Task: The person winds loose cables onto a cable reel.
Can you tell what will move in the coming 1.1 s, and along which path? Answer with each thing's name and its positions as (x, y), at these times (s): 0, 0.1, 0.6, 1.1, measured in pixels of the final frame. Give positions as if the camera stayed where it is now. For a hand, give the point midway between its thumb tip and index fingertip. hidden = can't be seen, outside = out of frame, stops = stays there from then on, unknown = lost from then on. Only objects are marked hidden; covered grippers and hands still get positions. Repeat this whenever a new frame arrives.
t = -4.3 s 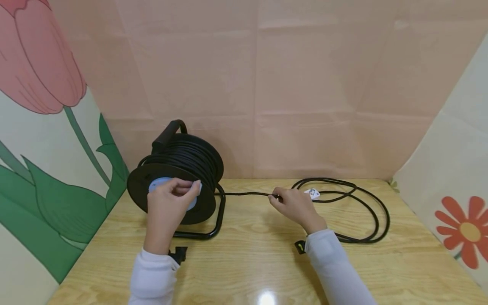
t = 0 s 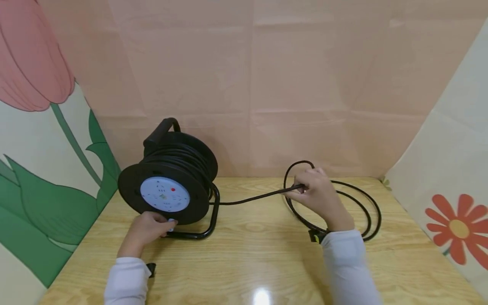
left hand: (185, 227) (182, 227) (177, 226) (169, 223)
right hand: (303, 195) (310, 193) (308, 186) (299, 189)

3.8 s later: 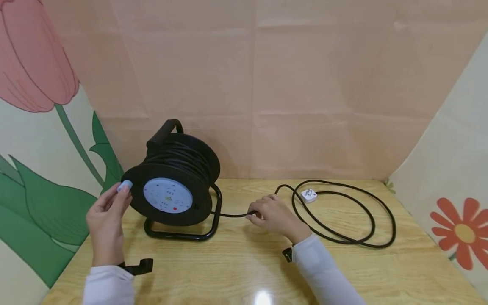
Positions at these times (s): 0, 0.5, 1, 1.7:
left hand: (137, 185) (140, 180) (149, 177) (159, 178)

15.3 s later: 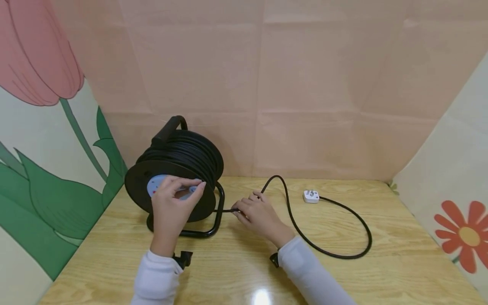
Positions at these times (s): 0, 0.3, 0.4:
left hand: (215, 184) (221, 192) (222, 193)

